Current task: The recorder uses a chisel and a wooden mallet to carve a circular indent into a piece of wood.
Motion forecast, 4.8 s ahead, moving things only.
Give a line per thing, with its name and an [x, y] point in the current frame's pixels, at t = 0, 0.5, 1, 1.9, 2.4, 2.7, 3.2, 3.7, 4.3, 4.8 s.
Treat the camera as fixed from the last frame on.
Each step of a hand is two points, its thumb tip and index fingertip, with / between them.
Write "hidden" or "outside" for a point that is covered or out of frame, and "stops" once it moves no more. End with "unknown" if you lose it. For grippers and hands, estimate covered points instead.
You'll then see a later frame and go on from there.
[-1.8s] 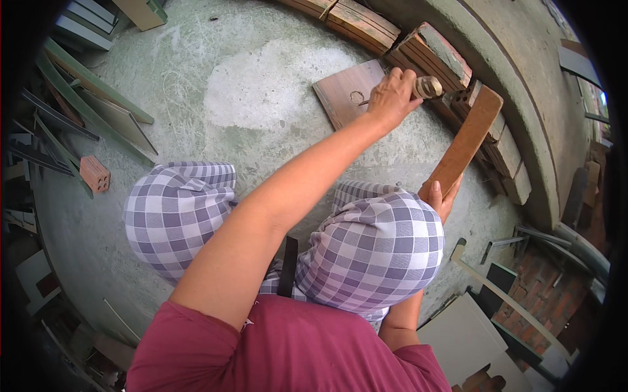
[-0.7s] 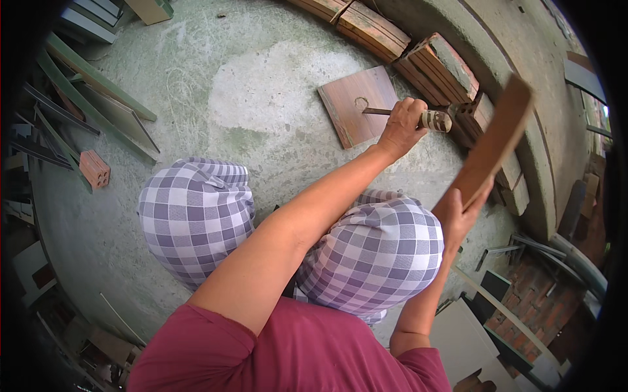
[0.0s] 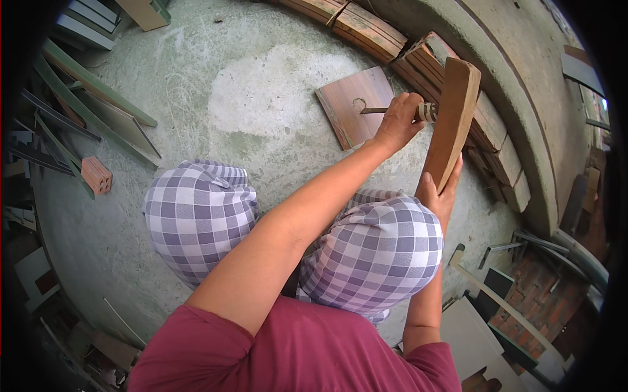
wooden-handled chisel: [402, 112] [398, 73] [377, 70] [391, 85] [395, 93] [393, 90] [397, 94] [401, 114] [410, 129] [402, 127]
long wooden block mallet: [448, 132] [467, 144] hidden hidden [517, 169] [528, 175] [522, 168] [524, 218] [530, 217] [512, 185]
left hand: [421, 123]/[421, 104] [411, 91]/[400, 67] [392, 80]/[379, 60] [403, 101]/[396, 73] [402, 110]/[400, 84] [401, 107]/[399, 82] [404, 112]/[403, 84] [409, 124]/[412, 107] [419, 141]/[427, 127] [413, 137]/[417, 122]
right hand: [428, 175]/[462, 153] [436, 184]/[466, 170] unknown

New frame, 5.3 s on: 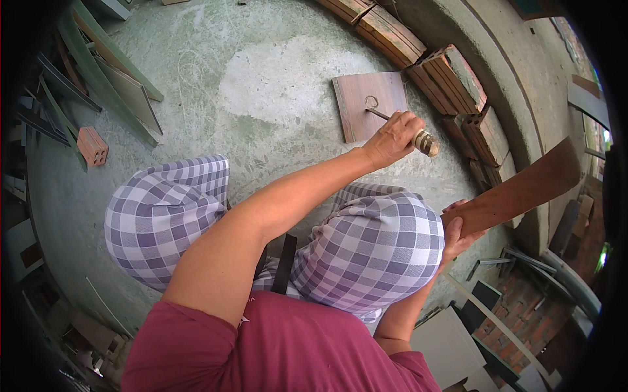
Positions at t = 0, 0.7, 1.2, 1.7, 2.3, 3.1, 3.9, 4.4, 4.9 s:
wooden-handled chisel: [405, 131] [404, 131] [405, 133] [408, 127] [401, 126] [400, 126] [398, 125] [372, 68] [336, 59]
long wooden block mallet: [510, 197] [458, 161] [485, 184] [464, 159] [468, 160] [435, 160] [433, 153] [464, 164] [449, 159]
left hand: [415, 143]/[421, 127] [411, 144]/[418, 129] [414, 145]/[419, 130] [415, 138]/[422, 121] [409, 137]/[418, 122] [410, 137]/[414, 122] [408, 137]/[413, 125] [386, 75]/[372, 59] [351, 53]/[337, 48]
right hand: [455, 215]/[488, 208] [427, 207]/[449, 196] [437, 208]/[477, 204] [418, 200]/[454, 187] [421, 201]/[452, 190] [417, 195]/[431, 189] [411, 192]/[429, 178] [423, 200]/[453, 192] [409, 195]/[446, 184]

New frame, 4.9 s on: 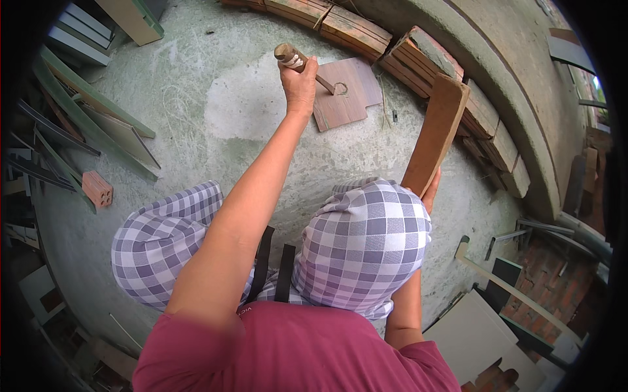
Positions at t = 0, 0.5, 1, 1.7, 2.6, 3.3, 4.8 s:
wooden-handled chisel: [303, 68] [304, 71] [302, 73] [299, 71] [353, 81] [365, 88] [368, 90]
long wooden block mallet: [435, 140] [403, 7] [239, 9] [396, 44] [438, 77] [525, 143] [471, 108]
left hand: [316, 59]/[302, 56] [315, 62]/[304, 59] [312, 65]/[301, 62] [312, 60]/[296, 57] [370, 90]/[362, 71] [376, 99]/[377, 85] [378, 101]/[377, 85]
right hand: [401, 185]/[438, 166] [412, 43]/outside [302, 33]/outside [354, 55]/outside [437, 41]/[471, 23] [474, 161]/[516, 145] [422, 149]/[468, 129]

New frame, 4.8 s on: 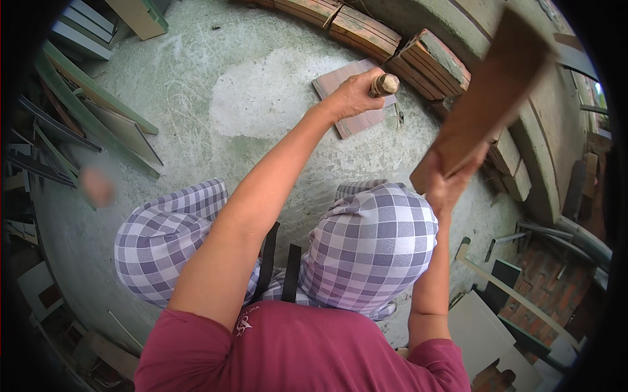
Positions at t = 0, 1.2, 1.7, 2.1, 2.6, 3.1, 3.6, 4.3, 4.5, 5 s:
wooden-handled chisel: [375, 89] [361, 79] [364, 85] [367, 95] [356, 102] [345, 109] [349, 108] [321, 80] [312, 77] [315, 76]
long wooden block mallet: [478, 110] [459, 115] [450, 112] [442, 109] [368, 119] [339, 158] [305, 184] [443, 74] [443, 78] [439, 79]
left hand: [385, 100]/[384, 84] [373, 88]/[371, 71] [375, 95]/[373, 79] [379, 108]/[378, 85] [353, 118]/[345, 100] [355, 115]/[350, 96] [358, 113]/[353, 96] [337, 84]/[321, 73] [324, 72]/[314, 71] [328, 77]/[318, 66]
right hand: [430, 150]/[475, 130] [420, 165]/[458, 146] unknown

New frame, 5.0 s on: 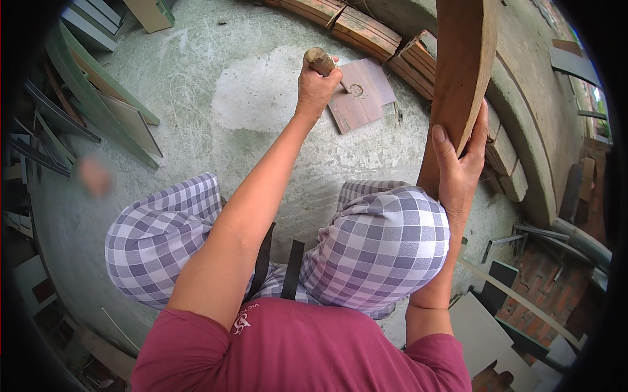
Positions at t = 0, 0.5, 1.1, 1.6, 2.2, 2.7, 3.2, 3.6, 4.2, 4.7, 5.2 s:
wooden-handled chisel: [326, 69] [331, 70] [337, 69] [345, 67] [352, 76] [345, 64] [342, 66] [341, 66] [342, 65] [337, 78] [342, 77]
long wooden block mallet: [458, 78] [460, 81] [462, 84] [440, 65] [385, 63] [384, 37] [462, 102] [457, 100] [455, 89] [369, 64] [357, 54]
left hand: [339, 70]/[329, 59] [345, 73]/[336, 61] [350, 75]/[345, 65] [363, 73]/[349, 58] [370, 77]/[361, 59] [359, 71]/[351, 59] [360, 73]/[354, 63] [359, 71]/[352, 61] [359, 69]/[353, 61] [351, 72]/[345, 60] [356, 72]/[351, 60]
right hand: [432, 127]/[478, 95] [435, 129]/[479, 98] [434, 134]/[480, 99] [422, 137]/[465, 96] [442, 120]/[444, 57] [424, 115]/[441, 55] [444, 151]/[475, 119] [440, 149]/[472, 116] [439, 141]/[474, 104] [418, 105]/[412, 55] [407, 104]/[405, 51]

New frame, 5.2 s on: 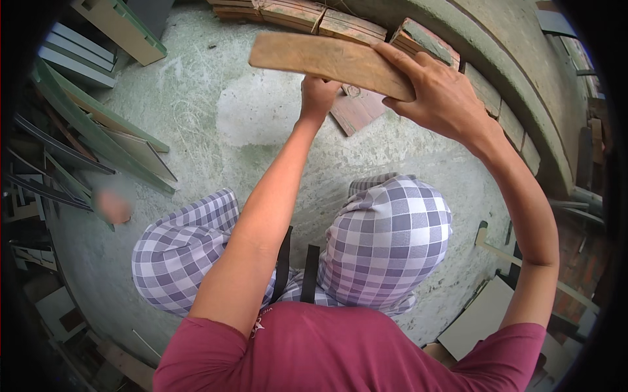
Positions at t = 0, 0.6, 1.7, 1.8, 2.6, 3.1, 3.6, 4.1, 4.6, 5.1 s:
wooden-handled chisel: [332, 83] [322, 73] [348, 86] [349, 87] [346, 100] [342, 103] [338, 86] [316, 76] [320, 78] [331, 82]
long wooden block mallet: [336, 61] [459, 83] [443, 78] [444, 77] [375, 79] [329, 64] [403, 48] [455, 116] [447, 112] [449, 45]
left hand: [344, 76]/[337, 66] [341, 76]/[329, 66] [359, 99]/[361, 83] [358, 100]/[361, 84] [362, 105]/[355, 83] [358, 109]/[350, 83] [352, 96]/[345, 83] [331, 72]/[318, 68] [339, 76]/[326, 71] [347, 79]/[333, 76]
right hand: [393, 99]/[380, 48] [441, 119]/[473, 93] [425, 125]/[462, 86] [426, 125]/[463, 88] [438, 118]/[420, 64] [415, 116]/[401, 45] [427, 121]/[448, 69] [437, 158]/[466, 138] [432, 159]/[460, 135] [443, 84]/[467, 27]

